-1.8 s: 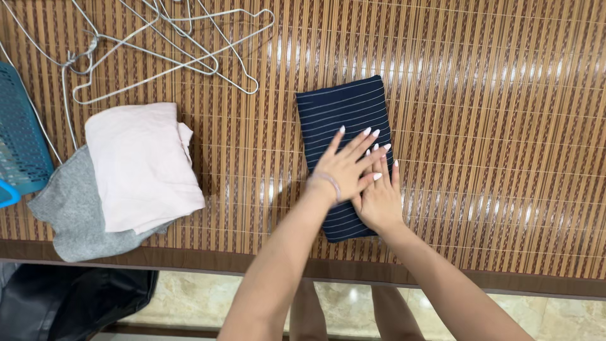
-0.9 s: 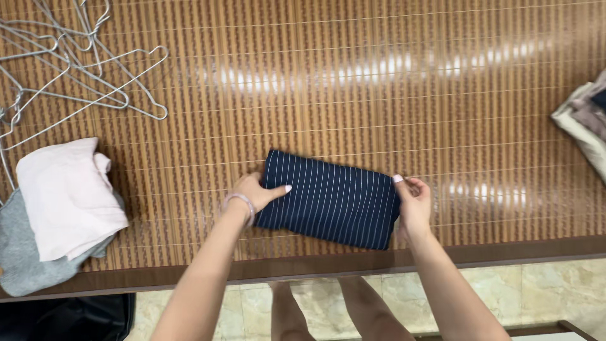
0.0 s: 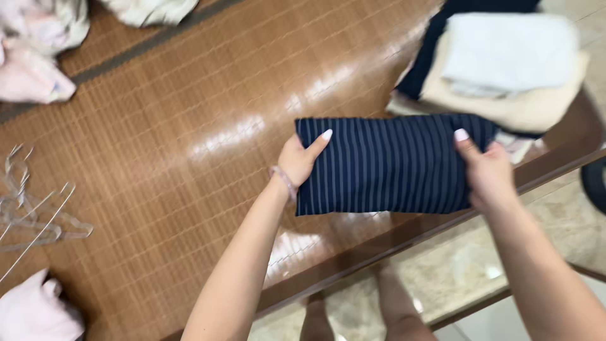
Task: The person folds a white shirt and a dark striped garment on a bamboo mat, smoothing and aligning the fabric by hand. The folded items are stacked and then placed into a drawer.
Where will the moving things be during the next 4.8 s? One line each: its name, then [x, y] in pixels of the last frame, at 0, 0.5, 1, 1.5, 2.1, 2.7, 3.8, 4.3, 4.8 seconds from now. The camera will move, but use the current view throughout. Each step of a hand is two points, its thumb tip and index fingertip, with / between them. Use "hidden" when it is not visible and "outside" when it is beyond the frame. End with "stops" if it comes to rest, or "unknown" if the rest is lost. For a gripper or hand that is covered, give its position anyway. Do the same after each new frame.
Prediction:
navy pinstriped garment: [390, 165] [500, 154] [584, 135] [585, 122] [435, 106] [457, 128] [493, 113] stops
folded white shirt: [509, 52] [509, 52] [509, 52] [444, 92] [296, 122] [410, 66] [427, 82] [427, 82] [429, 95]
left hand: [326, 133]/[324, 135] [454, 87]/[451, 91] [409, 104]/[418, 127] [417, 113]/[420, 113] [272, 147]/[275, 132] [378, 97]/[382, 89] [433, 88]/[444, 53] [415, 108]/[418, 80] [405, 103]/[376, 78]
right hand: [461, 136]/[460, 132] [593, 143]/[573, 139] outside outside [532, 92]/[505, 80] [508, 107]/[492, 111] [437, 100]/[457, 63] [416, 116]/[433, 87] [424, 113]/[481, 78]

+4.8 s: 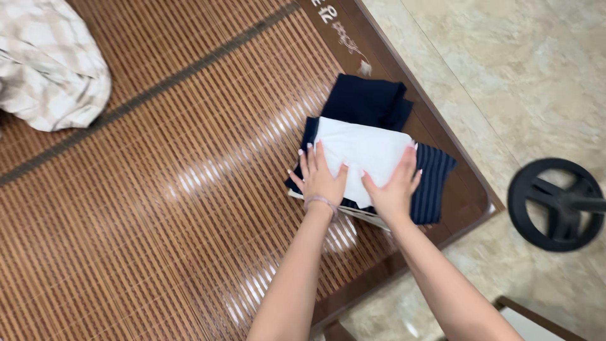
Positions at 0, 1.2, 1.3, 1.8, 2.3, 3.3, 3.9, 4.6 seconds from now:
navy pinstriped garment: [424, 180] [354, 173] [355, 174] [355, 197] [367, 240] outside outside outside
folded white shirt: [363, 159] [222, 230] [222, 230] [222, 230] [222, 230] hidden hidden hidden
stack of folded beige and dark clothes: [352, 211] [350, 220] [351, 221] [349, 242] [342, 288] outside hidden hidden
left hand: [345, 163]/[317, 140] [318, 151]/[287, 149] [317, 154]/[283, 159] [307, 183]/[284, 193] [322, 216]/[310, 210] outside outside outside
right hand: [364, 172]/[409, 140] [407, 188]/[419, 185] [410, 191]/[415, 187] [419, 207]/[418, 196] [433, 280]/[432, 263] outside outside outside

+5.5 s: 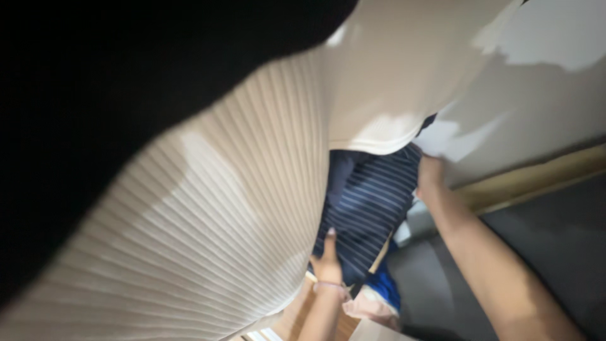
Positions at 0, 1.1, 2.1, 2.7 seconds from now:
navy pinstriped garment: [367, 208] [378, 191] stops
stack of folded beige and dark clothes: [381, 254] [379, 230] stops
left hand: [330, 231]/[318, 235] [382, 207]/[372, 158] [283, 260]/[273, 241] outside
right hand: [423, 144]/[412, 145] [382, 169]/[391, 146] [362, 227]/[389, 217] outside

